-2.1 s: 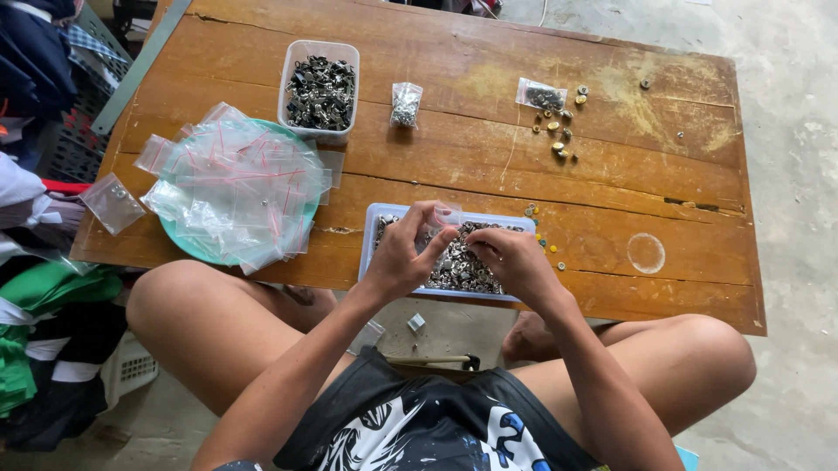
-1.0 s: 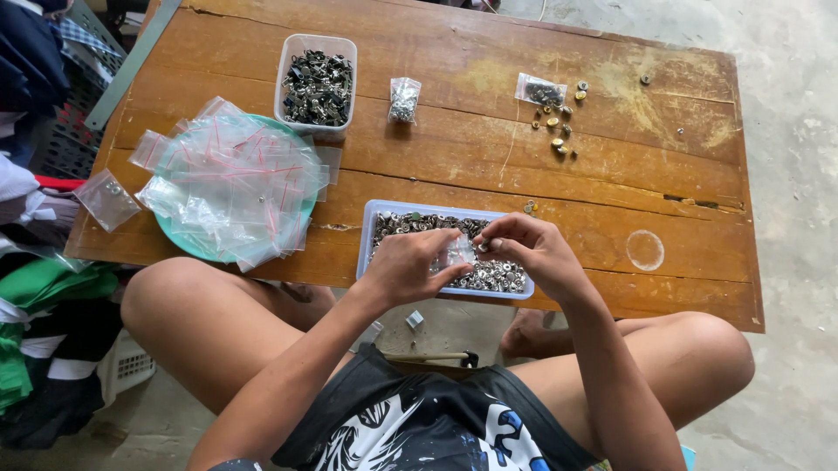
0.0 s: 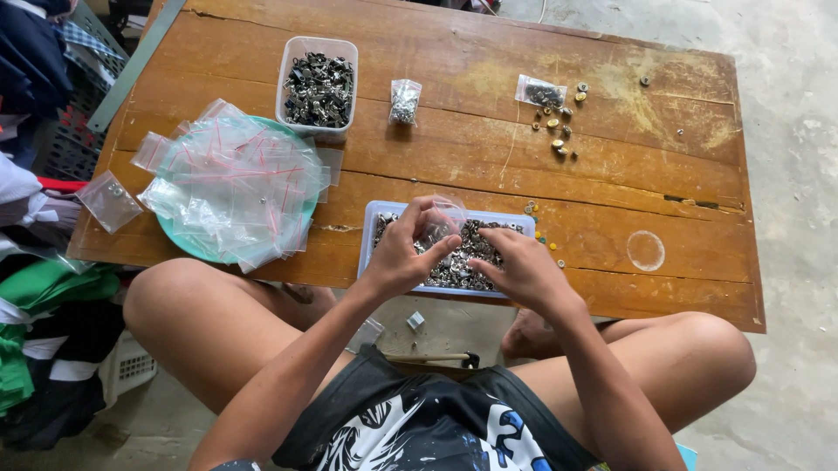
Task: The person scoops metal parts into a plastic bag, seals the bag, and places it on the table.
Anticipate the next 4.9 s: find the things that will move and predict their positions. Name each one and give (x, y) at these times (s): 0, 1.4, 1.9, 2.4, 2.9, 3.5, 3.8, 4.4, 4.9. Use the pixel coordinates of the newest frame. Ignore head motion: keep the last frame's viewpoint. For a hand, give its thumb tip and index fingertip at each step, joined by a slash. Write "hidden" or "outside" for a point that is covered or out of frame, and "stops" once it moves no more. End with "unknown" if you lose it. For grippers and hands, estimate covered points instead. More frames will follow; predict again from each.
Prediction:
small clear zip bag: (440, 224) (451, 240) (453, 244) (459, 251) (440, 216) (437, 222) (436, 225) (448, 241) (457, 249)
left hand: (457, 243)/(448, 207) (464, 257)/(462, 223) (460, 258)/(457, 226) (474, 268)/(467, 240) (455, 237)/(449, 197) (463, 240)/(450, 207) (465, 243)/(451, 207) (461, 252)/(455, 228) (473, 265)/(467, 240)
right hand: (476, 261)/(476, 228) (487, 252)/(473, 230) (504, 241)/(482, 221) (480, 248)/(478, 228) (491, 243)/(474, 233) (475, 253)/(464, 242) (479, 253)/(468, 241) (502, 234)/(487, 222) (483, 246)/(472, 232)

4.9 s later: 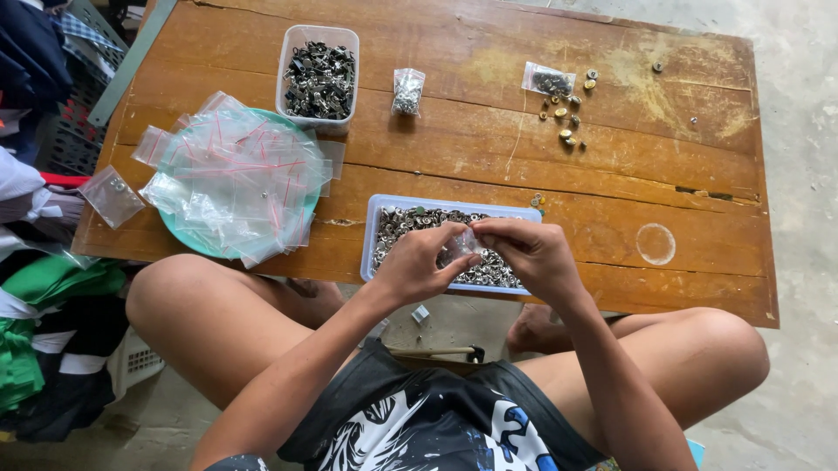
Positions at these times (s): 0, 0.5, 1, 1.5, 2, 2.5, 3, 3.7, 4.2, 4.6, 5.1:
small clear zip bag: (460, 245) (456, 243) (429, 216) (434, 223) (422, 211) (430, 219) (443, 227) (458, 245) (462, 242) (429, 213) (426, 217)
left hand: (476, 261)/(470, 235) (476, 256)/(473, 230) (454, 230)/(442, 190) (461, 237)/(451, 190) (447, 218)/(441, 182) (452, 229)/(446, 197) (461, 242)/(456, 210) (468, 260)/(468, 225) (471, 257)/(472, 228) (452, 225)/(444, 195) (452, 226)/(443, 193)
right hand: (486, 242)/(475, 228) (491, 234)/(488, 220) (454, 276)/(461, 223) (477, 252)/(462, 236) (412, 273)/(410, 254) (478, 251)/(470, 250) (486, 245)/(475, 239) (499, 237)/(482, 221) (492, 235)/(482, 223) (494, 241)/(498, 223) (464, 254)/(452, 246)

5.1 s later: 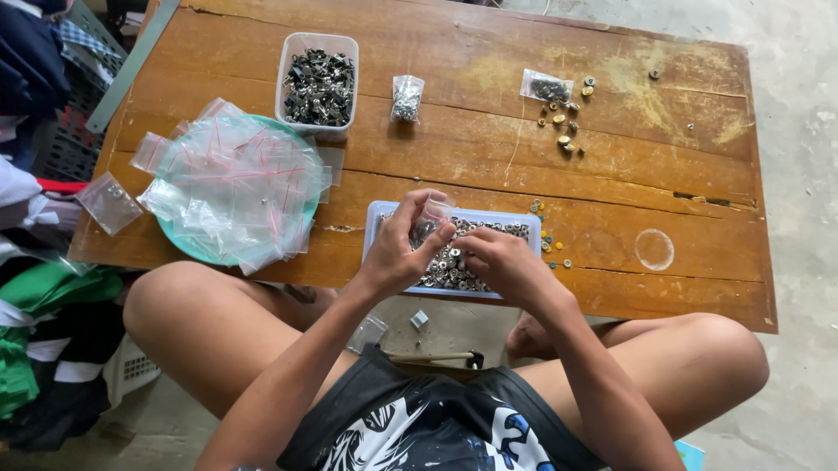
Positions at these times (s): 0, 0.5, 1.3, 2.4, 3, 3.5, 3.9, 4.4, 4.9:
small clear zip bag: (429, 222) (434, 227) (447, 234) (458, 248) (444, 235) (444, 236) (446, 235) (456, 238) (457, 247)
left hand: (455, 231)/(446, 198) (460, 236)/(452, 207) (462, 250)/(460, 214) (467, 263)/(462, 239) (462, 239)/(457, 237) (465, 242)/(460, 232) (465, 244)/(460, 234) (468, 255)/(460, 232) (468, 260)/(463, 236)
right hand: (466, 259)/(454, 251) (486, 254)/(477, 245) (491, 248)/(480, 237) (483, 242)/(477, 232) (465, 257)/(457, 236) (480, 249)/(468, 242) (476, 248)/(464, 242) (487, 241)/(480, 224) (481, 247)/(475, 232)

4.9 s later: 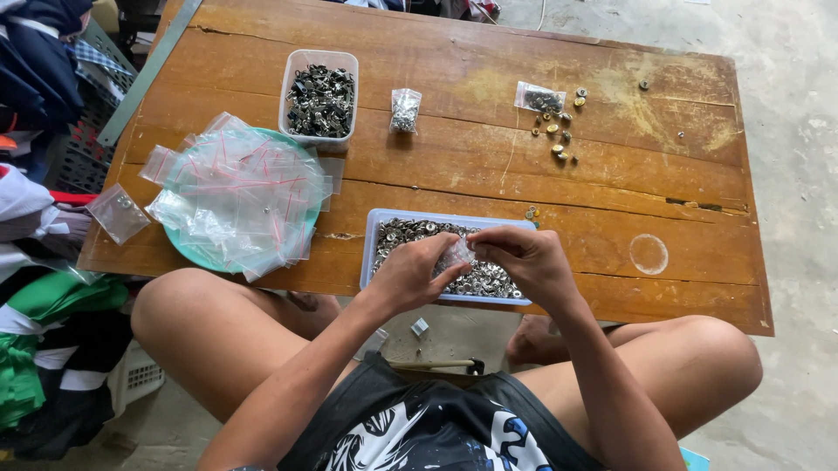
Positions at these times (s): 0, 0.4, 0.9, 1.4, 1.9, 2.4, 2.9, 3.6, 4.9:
small clear zip bag: (454, 254) (455, 248) (429, 223) (438, 232) (444, 242) (450, 248) (452, 256) (449, 250) (445, 245)
left hand: (465, 267)/(461, 243) (464, 261)/(461, 246) (449, 241)/(442, 207) (460, 254)/(453, 220) (462, 253)/(458, 235) (466, 263)/(462, 239) (468, 269)/(464, 240) (466, 262)/(461, 252) (460, 260)/(455, 234)
right hand: (477, 254)/(472, 238) (489, 240)/(480, 231) (454, 270)/(460, 236) (476, 256)/(460, 249) (481, 255)/(467, 248) (483, 255)/(469, 249) (480, 249)/(473, 231) (482, 238)/(472, 233) (478, 245)/(465, 237)

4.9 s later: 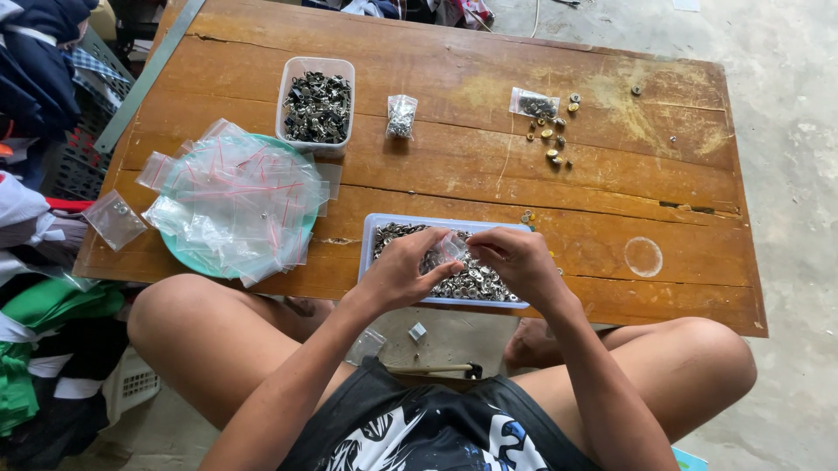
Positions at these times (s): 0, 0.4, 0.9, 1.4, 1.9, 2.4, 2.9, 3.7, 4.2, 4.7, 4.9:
small clear zip bag: (445, 250) (452, 257) (428, 236) (437, 243) (441, 245) (443, 246) (443, 247) (449, 262) (451, 261) (436, 247) (417, 233)
left hand: (461, 265)/(455, 238) (460, 273)/(461, 241) (448, 241)/(449, 224) (454, 249)/(453, 231) (455, 254)/(456, 236) (456, 255)/(456, 240) (456, 257)/(455, 240) (460, 276)/(463, 252) (465, 277)/(468, 252) (457, 252)/(456, 247) (441, 234)/(441, 218)
right hand: (478, 250)/(465, 242) (476, 253)/(468, 237) (463, 272)/(464, 242) (469, 257)/(454, 249) (478, 259)/(466, 252) (476, 258)/(465, 249) (472, 252)/(462, 247) (466, 254)/(461, 249) (465, 259)/(465, 248) (470, 241)/(466, 241) (429, 278)/(422, 256)

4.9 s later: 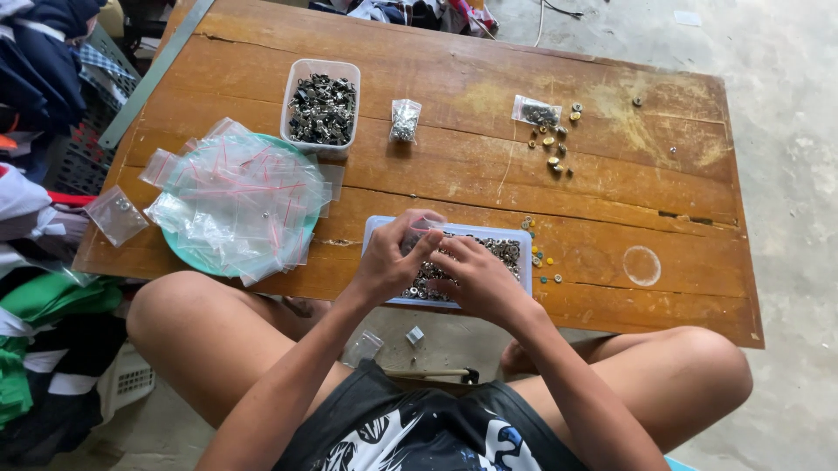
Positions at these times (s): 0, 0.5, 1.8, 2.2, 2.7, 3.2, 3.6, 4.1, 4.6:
small clear zip bag: (420, 235) (427, 238) (447, 253) (453, 262) (453, 265) (436, 245) (442, 250) (442, 251) (449, 257)
left hand: (444, 236)/(445, 220) (450, 247)/(445, 209) (459, 265)/(462, 233) (462, 276)/(465, 247) (469, 278)/(471, 253) (457, 256)/(455, 240) (461, 261)/(459, 238) (460, 261)/(461, 235) (461, 271)/(462, 244)
right hand: (431, 281)/(424, 258) (465, 265)/(457, 260) (476, 256)/(470, 245) (483, 258)/(469, 245) (482, 262)/(473, 252) (464, 269)/(454, 256) (463, 265)/(455, 258) (472, 260)/(463, 251) (498, 254)/(476, 237)

